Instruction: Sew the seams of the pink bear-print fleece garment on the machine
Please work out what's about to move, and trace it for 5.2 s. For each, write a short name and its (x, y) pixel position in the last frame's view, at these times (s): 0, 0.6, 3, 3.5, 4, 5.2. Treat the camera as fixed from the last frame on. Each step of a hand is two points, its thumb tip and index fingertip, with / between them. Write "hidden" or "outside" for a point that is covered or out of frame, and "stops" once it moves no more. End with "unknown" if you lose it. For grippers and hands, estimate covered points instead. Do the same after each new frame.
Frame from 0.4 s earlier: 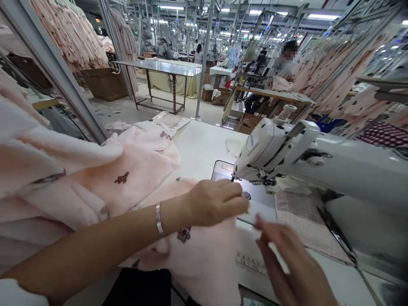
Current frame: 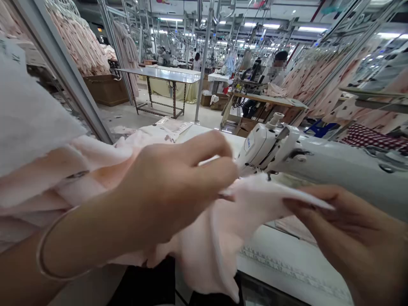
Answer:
pink bear-print fleece garment: (140, 204) (152, 185) stops
left hand: (242, 188)/(232, 192) (221, 158)/(224, 153) unknown
right hand: (290, 200)/(284, 197) (236, 236)/(237, 221) unknown

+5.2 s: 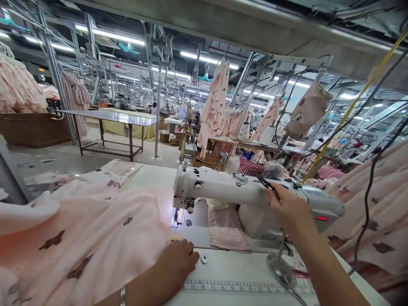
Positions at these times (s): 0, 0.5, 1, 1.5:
metal bobbin case: hidden hidden (162, 260) (173, 253)
bobbin wound with thread: hidden hidden (250, 157) (178, 246)

